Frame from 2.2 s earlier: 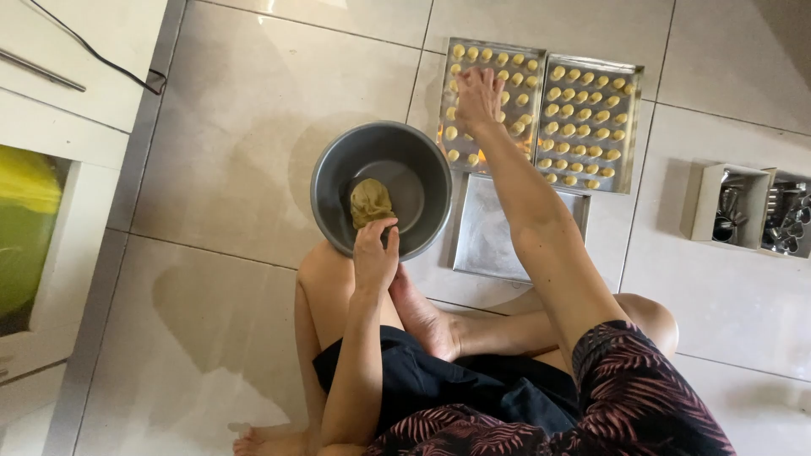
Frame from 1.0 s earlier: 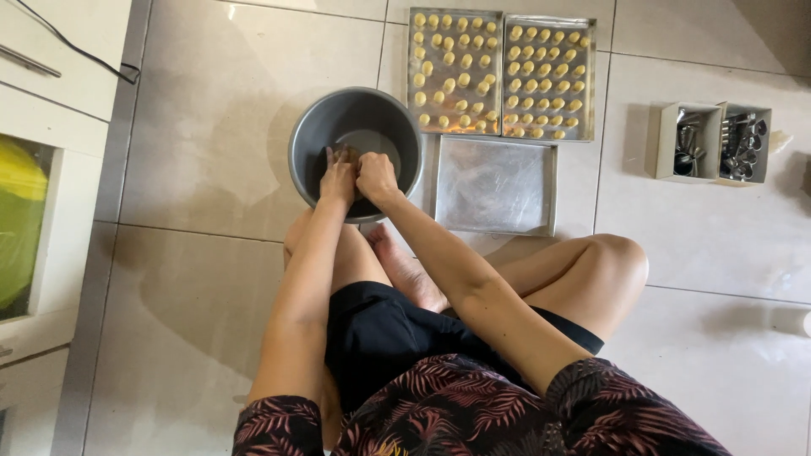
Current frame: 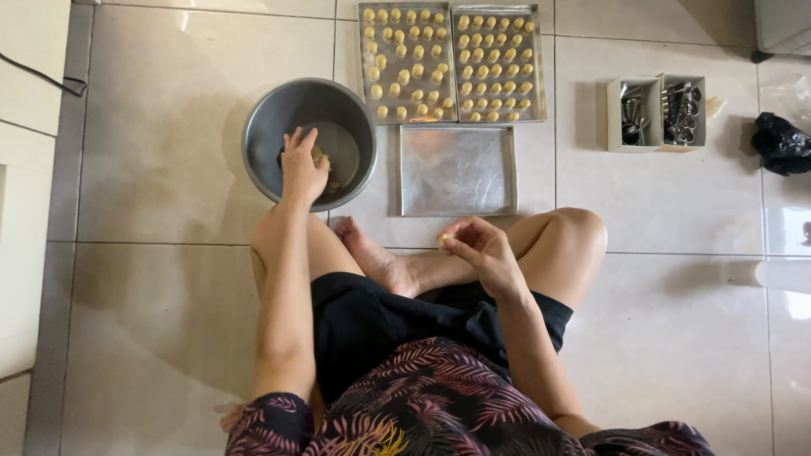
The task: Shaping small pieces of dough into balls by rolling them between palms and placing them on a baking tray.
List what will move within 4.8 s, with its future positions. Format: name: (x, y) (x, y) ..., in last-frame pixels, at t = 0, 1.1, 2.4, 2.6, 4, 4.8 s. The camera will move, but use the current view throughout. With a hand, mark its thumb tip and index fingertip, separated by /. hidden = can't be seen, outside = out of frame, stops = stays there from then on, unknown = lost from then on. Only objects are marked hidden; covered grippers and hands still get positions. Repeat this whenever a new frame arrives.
left hand: (325, 160)/(315, 132) (374, 275)/(421, 191) (369, 210)/(443, 176) (394, 332)/(431, 225) (401, 288)/(469, 172) (412, 171)/(482, 162)
right hand: (443, 242)/(445, 232) (393, 340)/(379, 233) (397, 364)/(377, 257) (398, 356)/(382, 250) (402, 317)/(396, 189) (411, 267)/(423, 155)

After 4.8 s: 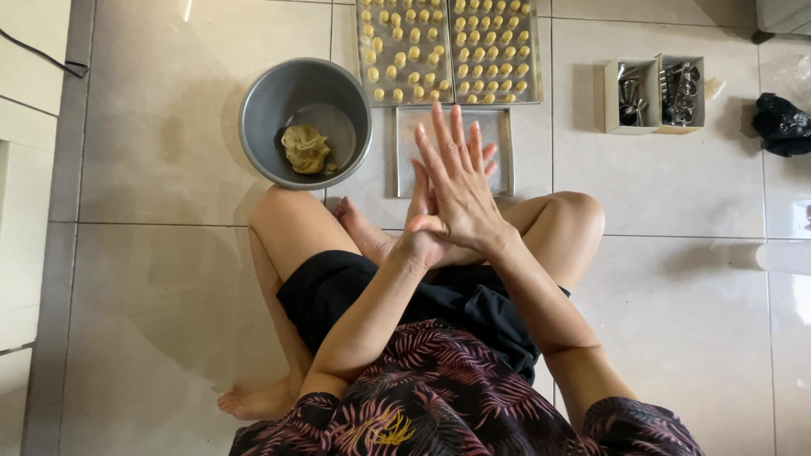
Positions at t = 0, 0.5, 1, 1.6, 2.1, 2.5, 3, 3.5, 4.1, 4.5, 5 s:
small dough ball: hidden hidden hidden (427, 196) (427, 208) (441, 192) (407, 124) stops
left hand: (408, 144)/(478, 136) (393, 148)/(454, 120) (404, 153)/(445, 137) (411, 156)/(448, 140) (405, 157)/(464, 148) (384, 159)/(439, 150) (297, 172)/(338, 150) (272, 179)/(306, 155) (317, 169)/(326, 151) (312, 155)/(311, 146) (312, 150)/(317, 149)
right hand: (407, 236)/(418, 125) (424, 230)/(421, 210) (427, 220)/(422, 200) (438, 206)/(435, 187) (426, 219)/(424, 200) (438, 198)/(443, 175) (408, 131)/(413, 119) (414, 119)/(417, 103) (330, 158)/(326, 154) (330, 154)/(327, 155) (312, 153)/(314, 151)

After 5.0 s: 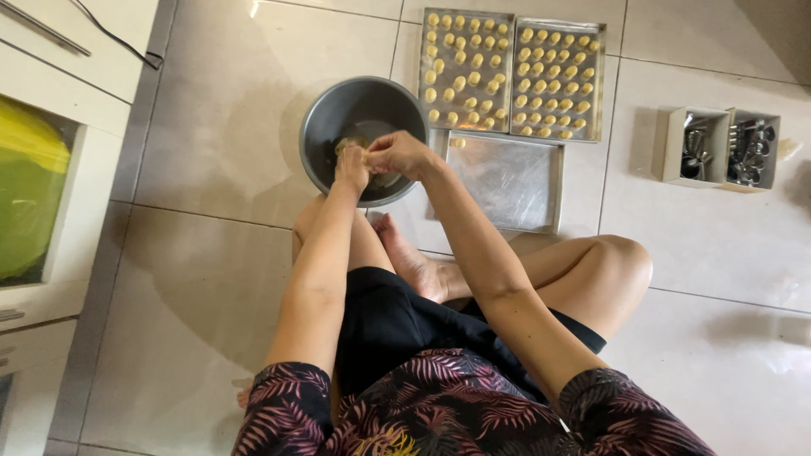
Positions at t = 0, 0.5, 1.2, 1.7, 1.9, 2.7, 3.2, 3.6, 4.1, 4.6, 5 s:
large lump of yellow dough: (348, 153) (367, 164) stops
left hand: (362, 155)/(366, 155) (407, 144)/(450, 135) (443, 261)/(501, 141) (461, 201)/(514, 144) (430, 177)/(508, 145) (492, 176)/(522, 196) (425, 155)/(488, 130) (444, 223)/(491, 154) (441, 183)/(495, 137) (451, 169)/(505, 147) (438, 180)/(506, 153)
right hand: (364, 161)/(366, 159) (468, 200)/(474, 180) (448, 262)/(461, 124) (443, 270)/(451, 143) (453, 265)/(465, 147) (475, 233)/(513, 108) (435, 293)/(424, 186) (429, 287)/(426, 179) (432, 280)/(429, 177) (423, 292)/(416, 189) (423, 291)/(413, 192)

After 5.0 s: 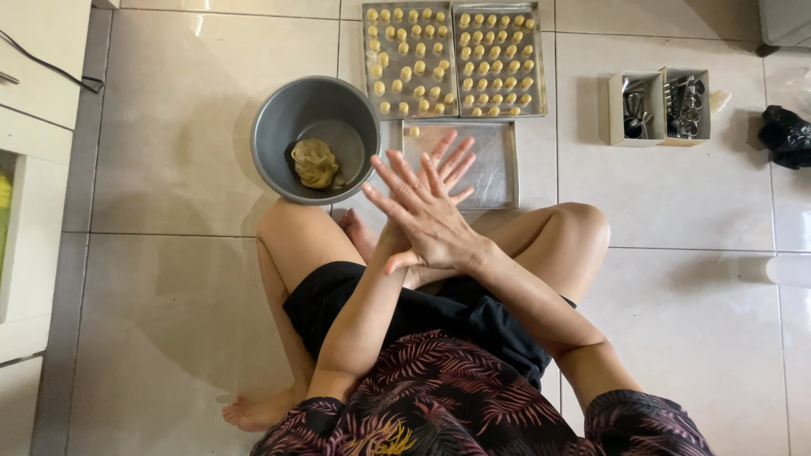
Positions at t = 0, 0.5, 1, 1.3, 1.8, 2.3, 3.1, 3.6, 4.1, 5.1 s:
grey plastic bowl: (316, 139) (316, 139) (316, 139) (316, 139) (316, 139) (316, 139) (316, 139) (316, 139) (316, 137) (335, 144)
large lump of yellow dough: (314, 163) (314, 163) (314, 163) (314, 163) (314, 163) (314, 163) (314, 163) (314, 163) (314, 163) (337, 159)
small dough ball: hidden hidden (422, 197) (430, 201) (418, 159) (412, 137) stops
left hand: (389, 170)/(453, 136) (376, 150)/(438, 131) (381, 146)/(444, 122) (405, 153)/(448, 132) (356, 163)/(373, 152) (340, 166)/(354, 154) (342, 168)/(349, 157) (402, 190)/(402, 177) (380, 188)/(381, 173) (348, 169)/(351, 155)
right hand: (385, 280)/(363, 183) (407, 237)/(405, 146) (490, 178)/(475, 125) (433, 208)/(427, 191) (443, 179)/(446, 171) (425, 157)/(413, 136) (429, 144)/(426, 121) (433, 218)/(437, 210) (427, 196)/(430, 182) (361, 166)/(357, 165)

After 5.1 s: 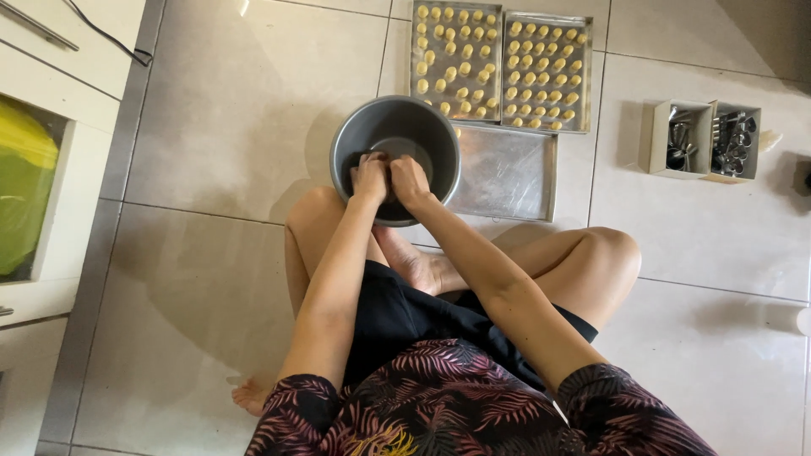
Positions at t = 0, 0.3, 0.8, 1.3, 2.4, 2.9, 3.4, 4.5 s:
large lump of yellow dough: (379, 167) (380, 165) (383, 174) (371, 170) (376, 183) stops
small dough ball: hidden hidden (423, 165) (496, 204) hidden hidden hidden (457, 217)
left hand: (385, 175)/(389, 161) (383, 170)/(386, 163) (383, 168)/(389, 168) (395, 167)/(392, 152) (424, 165)/(498, 147) (412, 167)/(492, 135) (427, 287)/(445, 179) (425, 158)/(496, 136)
right hand: (399, 174)/(395, 172) (398, 175)/(394, 175) (420, 165)/(424, 164) (505, 202)/(505, 196) (436, 279)/(451, 160) (425, 317)/(412, 210) (435, 299)/(433, 184) (454, 231)/(458, 211)

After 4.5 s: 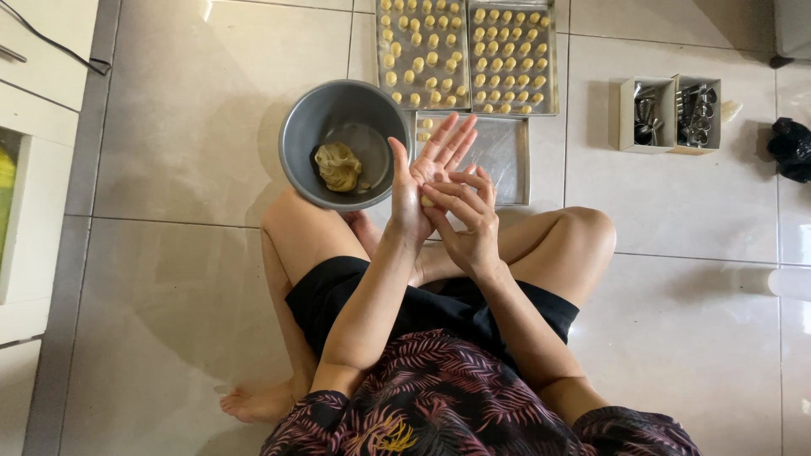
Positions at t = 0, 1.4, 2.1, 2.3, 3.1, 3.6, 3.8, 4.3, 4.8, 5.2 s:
small dough ball: (427, 200) (420, 154) (420, 154) (420, 154) hidden hidden hidden hidden hidden hidden
small dough ball: hidden hidden hidden hidden (379, 143) (422, 187) hidden hidden hidden hidden
left hand: (384, 139)/(453, 113) (329, 148)/(331, 137) (337, 186)/(341, 170) (336, 177)/(341, 170) (335, 171)/(338, 167) (382, 138)/(457, 124) (397, 141)/(428, 123) (369, 131)/(450, 96) (385, 218)/(438, 122) (376, 127)/(444, 104)
right hand: (420, 209)/(422, 188) (428, 107)/(423, 97) (357, 170)/(355, 168) (360, 165)/(355, 167) (380, 147)/(379, 142) (418, 188)/(425, 176) (443, 188)/(434, 177) (384, 287)/(347, 186) (401, 251)/(398, 128) (402, 249)/(397, 127)

